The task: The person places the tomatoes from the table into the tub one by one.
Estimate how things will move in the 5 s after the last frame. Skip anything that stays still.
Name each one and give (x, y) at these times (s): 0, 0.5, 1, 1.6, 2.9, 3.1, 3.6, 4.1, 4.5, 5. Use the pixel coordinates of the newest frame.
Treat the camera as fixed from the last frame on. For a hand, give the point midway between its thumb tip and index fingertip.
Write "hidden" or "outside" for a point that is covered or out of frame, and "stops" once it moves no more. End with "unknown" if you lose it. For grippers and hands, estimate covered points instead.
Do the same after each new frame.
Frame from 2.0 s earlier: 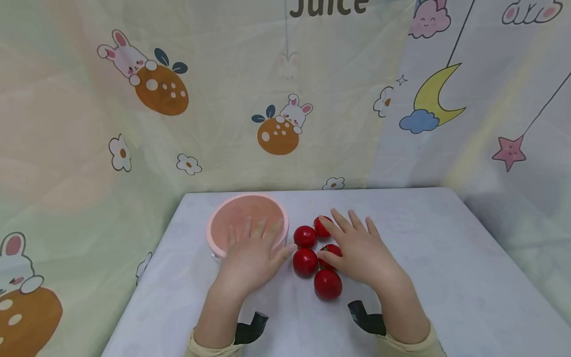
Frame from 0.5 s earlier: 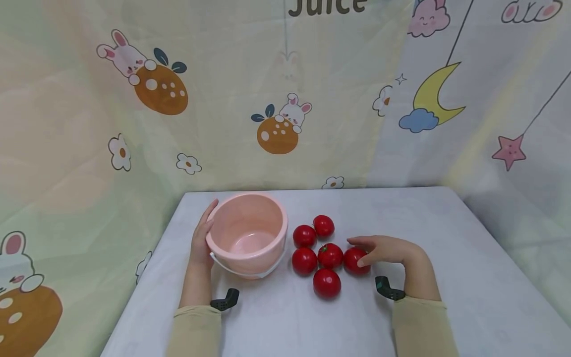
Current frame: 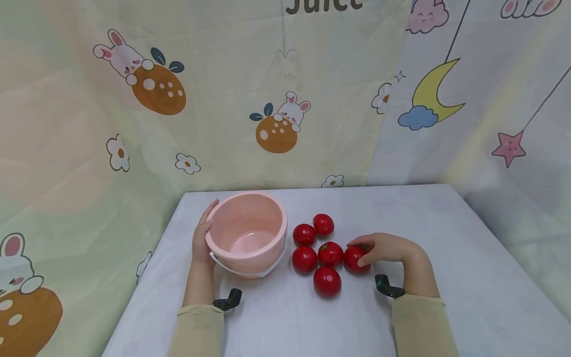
red tomato: (357, 260) (355, 248) (354, 233) (315, 196) (229, 235) (232, 236) (252, 251) stops
right hand: (356, 258) (356, 245) (356, 232) (320, 194) (228, 238) (229, 238) (235, 222) (257, 207) (311, 209) (338, 242)

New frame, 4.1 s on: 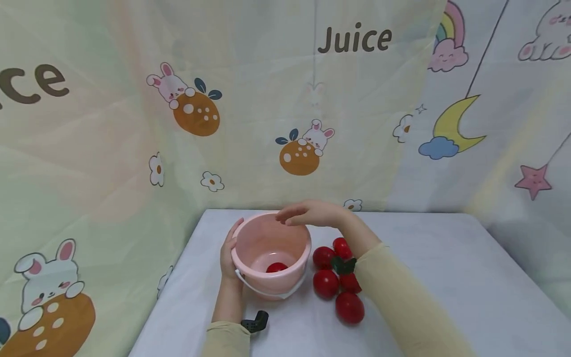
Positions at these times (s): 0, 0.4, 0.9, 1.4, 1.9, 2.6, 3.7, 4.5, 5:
red tomato with green stem: (351, 281) (351, 281) (351, 281) (351, 281) (352, 276) (353, 276) (339, 227) (282, 224) (261, 242)
right hand: (283, 224) (334, 229) (359, 263) (357, 274) (356, 277) (357, 277) (344, 226) (283, 222) (262, 241)

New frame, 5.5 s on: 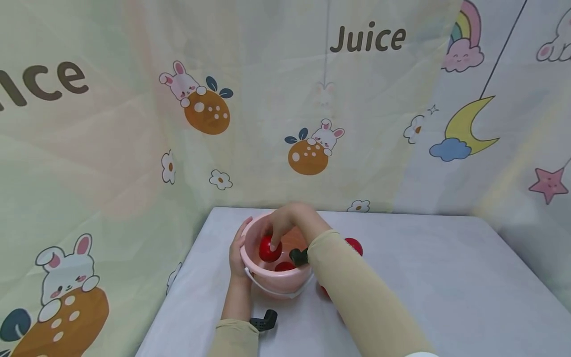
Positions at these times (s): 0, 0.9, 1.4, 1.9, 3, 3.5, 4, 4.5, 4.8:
red tomato with green stem: (269, 248) (280, 255) stops
right hand: (268, 248) (267, 243) (285, 225) (334, 219) (354, 246) (354, 249) (353, 250) (355, 249) (355, 246)

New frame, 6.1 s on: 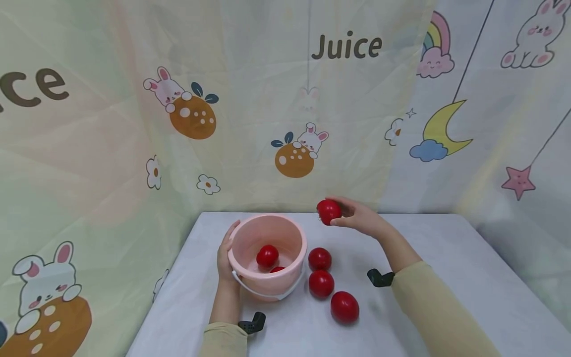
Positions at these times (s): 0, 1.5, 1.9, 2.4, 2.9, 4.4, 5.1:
red tomato: (329, 211) (265, 227) (258, 241) (264, 251) (254, 264) stops
right hand: (330, 211) (266, 230) (258, 245) (261, 246) (256, 245) (317, 229) (342, 280)

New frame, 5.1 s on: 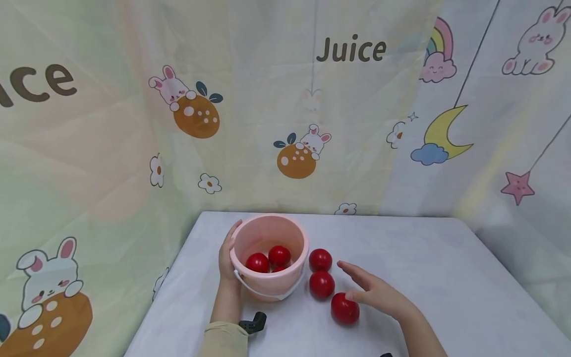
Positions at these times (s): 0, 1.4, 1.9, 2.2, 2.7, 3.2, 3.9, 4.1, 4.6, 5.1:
red tomato: (344, 309) (344, 307) (347, 305) (349, 297) (351, 284) (349, 266) (330, 227) (322, 221) (294, 218) (268, 226)
right hand: (343, 281) (343, 305) (346, 303) (350, 296) (351, 283) (346, 267) (328, 229) (319, 223) (290, 220) (264, 230)

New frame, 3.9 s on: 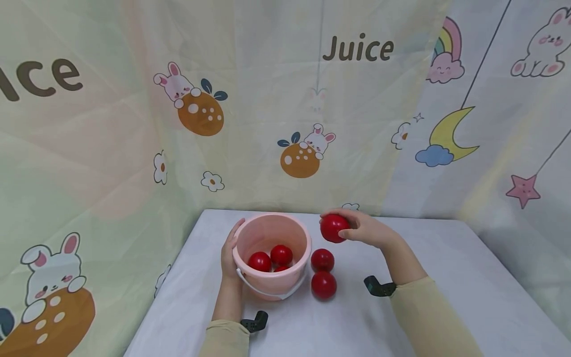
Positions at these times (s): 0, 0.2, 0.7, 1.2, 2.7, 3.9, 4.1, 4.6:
red tomato: (335, 227) (326, 221) (298, 218) (271, 225) (272, 257) stops
right hand: (331, 230) (323, 223) (294, 219) (267, 229) (263, 227) (321, 241) (322, 246) (323, 254)

